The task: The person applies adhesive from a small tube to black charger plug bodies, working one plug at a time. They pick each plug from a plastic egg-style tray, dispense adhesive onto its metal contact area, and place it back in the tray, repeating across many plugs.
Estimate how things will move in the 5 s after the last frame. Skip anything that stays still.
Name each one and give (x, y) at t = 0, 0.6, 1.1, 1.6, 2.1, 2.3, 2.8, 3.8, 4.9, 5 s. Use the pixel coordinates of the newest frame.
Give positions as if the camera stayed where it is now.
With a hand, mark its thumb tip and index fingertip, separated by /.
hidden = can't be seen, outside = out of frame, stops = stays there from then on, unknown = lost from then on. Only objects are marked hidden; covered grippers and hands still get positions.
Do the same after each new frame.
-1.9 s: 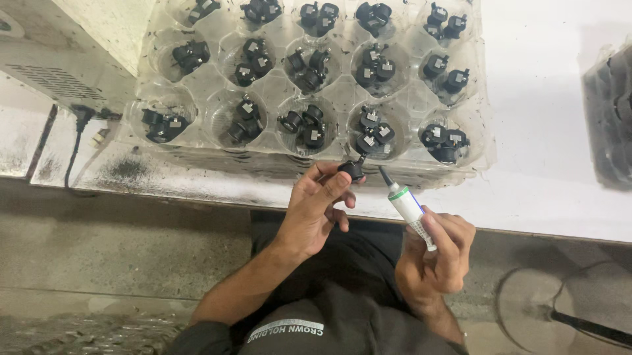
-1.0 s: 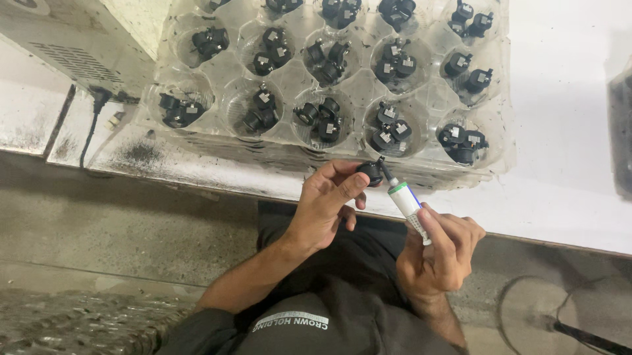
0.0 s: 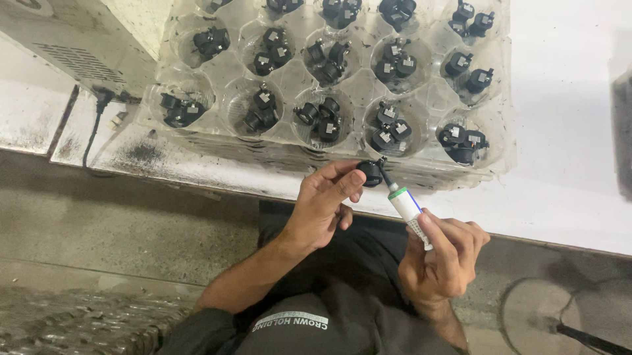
white adhesive tube: (407, 206) (487, 191) (522, 193) (497, 189) (552, 198) (568, 199) (565, 190) (440, 170) (387, 194) (387, 194)
black charger plug: (369, 173) (443, 81) (453, 77) stops
black charger plug: (475, 140) (475, 140) (475, 140) (475, 140) (475, 140) (475, 140) (492, 133) (341, 154) (349, 152) (348, 152)
left hand: (357, 177)/(363, 167) (438, 95)/(451, 71) (512, 164)/(461, 147) (525, 325)/(472, 333) (503, 170)/(483, 160) (490, 133)/(477, 128) (499, 148)/(491, 131) (328, 164)/(334, 142) (339, 169)/(343, 140) (339, 169)/(344, 140)
right hand: (412, 225)/(424, 216) (483, 210)/(504, 203) (517, 210)/(535, 207) (491, 208)/(512, 201) (550, 220)/(571, 211) (574, 220)/(589, 208) (561, 214)/(573, 195) (446, 196)/(456, 172) (400, 212)/(406, 194) (398, 211)/(407, 195)

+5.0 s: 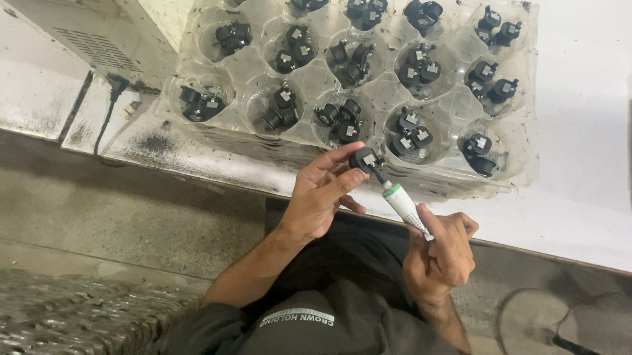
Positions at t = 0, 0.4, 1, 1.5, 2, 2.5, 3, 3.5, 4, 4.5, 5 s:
white adhesive tube: (402, 203) (402, 205) (415, 208) (430, 201) (409, 202) (409, 201) (408, 202) (406, 202) (420, 199) (557, 215) (559, 216)
black charger plug: (365, 159) (364, 159) (373, 172) (370, 170) (371, 171) (371, 172) (371, 172) (370, 172) (375, 161) (505, 152) (499, 150)
black charger plug: (477, 145) (477, 145) (477, 145) (477, 145) (477, 145) (477, 145) (477, 145) (477, 145) (477, 145) (465, 163) (453, 180)
left hand: (355, 175)/(361, 146) (353, 175)/(359, 147) (359, 179)/(362, 166) (360, 176)/(360, 169) (362, 178)/(362, 172) (363, 177)/(363, 172) (363, 178)/(364, 171) (361, 176)/(362, 172) (363, 162)/(365, 157) (499, 163)/(506, 143) (455, 148)/(467, 133)
right hand: (412, 221)/(423, 206) (407, 222)/(422, 209) (423, 226)/(436, 211) (434, 218)/(451, 207) (413, 217)/(426, 208) (414, 216)/(427, 208) (414, 218)/(427, 209) (411, 219)/(425, 208) (426, 219)/(440, 206) (553, 235)/(578, 230) (558, 237)/(576, 229)

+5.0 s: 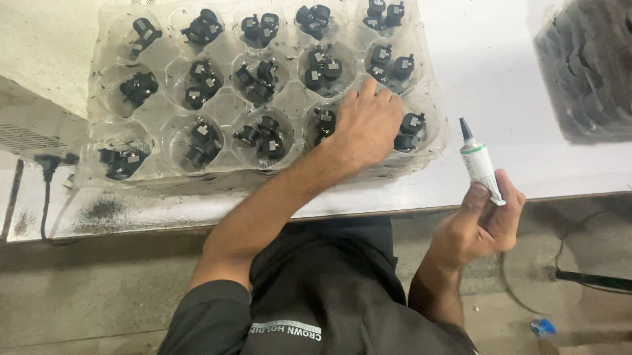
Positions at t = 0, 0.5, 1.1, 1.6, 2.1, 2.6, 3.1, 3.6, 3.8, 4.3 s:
white adhesive tube: (480, 166) (424, 193) (399, 190) (362, 204) (356, 203) (356, 204) (355, 203) (358, 199) stops
black charger plug: (376, 162) (371, 181) (337, 183) (310, 167) (310, 167) (308, 167) (311, 168) (317, 173) stops
left hand: (382, 129)/(388, 113) (380, 193)/(372, 178) (331, 196)/(332, 171) (306, 184)/(307, 151) (307, 183)/(307, 152) (303, 184)/(303, 153) (307, 182)/(308, 155) (308, 180)/(311, 172) stops
right hand: (484, 185)/(498, 173) (430, 212)/(448, 200) (408, 206)/(418, 193) (372, 217)/(379, 209) (366, 214)/(372, 206) stops

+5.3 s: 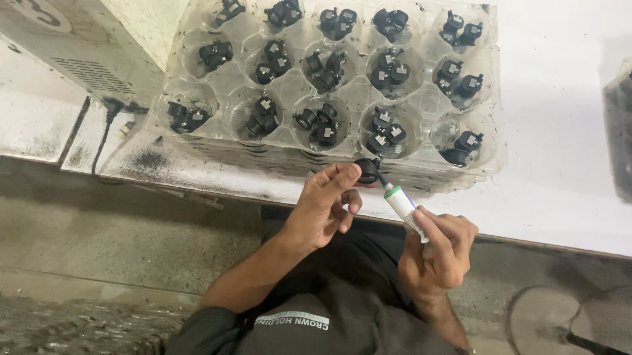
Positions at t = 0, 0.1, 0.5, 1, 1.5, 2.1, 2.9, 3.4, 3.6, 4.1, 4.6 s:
white adhesive tube: (402, 205) (401, 198) (532, 191) (578, 205) (595, 209) (590, 210) (566, 201) (499, 209) (490, 219) (465, 195) (405, 210)
black charger plug: (366, 171) (363, 168) (428, 146) hidden hidden (450, 126) stops
black charger plug: (455, 156) (455, 156) (455, 156) (455, 156) (455, 156) (455, 156) (457, 158) (455, 240) (451, 257) (418, 218) (357, 160)
left hand: (350, 169)/(356, 175) (348, 166)/(355, 174) (432, 158)/(431, 140) (441, 133)/(441, 130) (454, 142)/(455, 141) (434, 130)/(434, 127) (449, 153)/(445, 145) (437, 224)/(455, 223) (441, 248)/(456, 243) (408, 222)/(417, 202) (348, 175)/(354, 143)
right hand: (407, 220)/(418, 212) (409, 215)/(418, 205) (531, 213)/(547, 206) (574, 229)/(596, 222) (599, 235)/(617, 224) (599, 238)/(613, 223) (578, 224)/(599, 210) (508, 235)/(525, 234) (501, 244)/(519, 242) (466, 215)/(483, 211) (410, 228)/(427, 230)

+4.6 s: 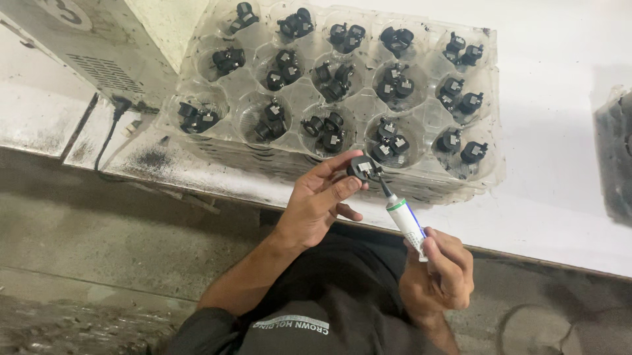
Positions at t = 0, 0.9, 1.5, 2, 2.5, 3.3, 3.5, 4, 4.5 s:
white adhesive tube: (406, 220) (395, 216) (396, 217) (400, 214) (400, 214) (397, 215) (395, 215) (398, 217) (516, 222)
black charger plug: (362, 169) (360, 170) (361, 177) (363, 183) (363, 183) (361, 183) (360, 183) (362, 181) (423, 164)
left hand: (352, 184)/(359, 153) (351, 186)/(357, 158) (353, 185)/(358, 167) (354, 185)/(356, 182) (353, 185)/(352, 183) (352, 186)/(355, 186) (351, 185)/(353, 184) (349, 181)/(352, 183) (414, 178)/(421, 155)
right hand: (410, 238)/(427, 240) (403, 234)/(416, 234) (402, 235)/(417, 235) (405, 232)/(420, 233) (403, 231)/(418, 232) (401, 233)/(415, 232) (399, 233)/(415, 233) (402, 235)/(418, 235) (520, 243)/(535, 244)

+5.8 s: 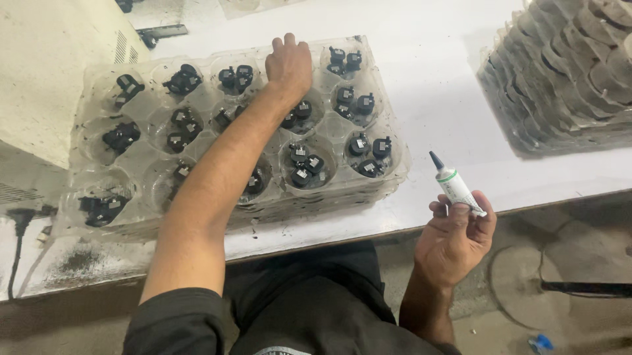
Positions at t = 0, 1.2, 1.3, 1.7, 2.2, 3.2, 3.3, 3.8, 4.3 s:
white adhesive tube: (455, 187) (435, 216) (436, 226) (395, 218) (376, 219) (344, 232) (345, 233) (337, 231) (337, 231)
black charger plug: hidden (405, 268) (402, 267) (341, 224) (304, 208) (286, 201) stops
left hand: (301, 68)/(300, 56) (397, 281)/(410, 260) (400, 286)/(409, 255) (337, 237)/(339, 211) (302, 219)/(304, 192) (288, 214)/(287, 184) stops
right hand: (465, 208)/(477, 194) (441, 237)/(449, 227) (440, 242)/(451, 236) (406, 235)/(417, 227) (391, 234)/(398, 226) (353, 244)/(363, 239) (354, 244)/(363, 240) (348, 242)/(354, 238) (350, 242)/(353, 236)

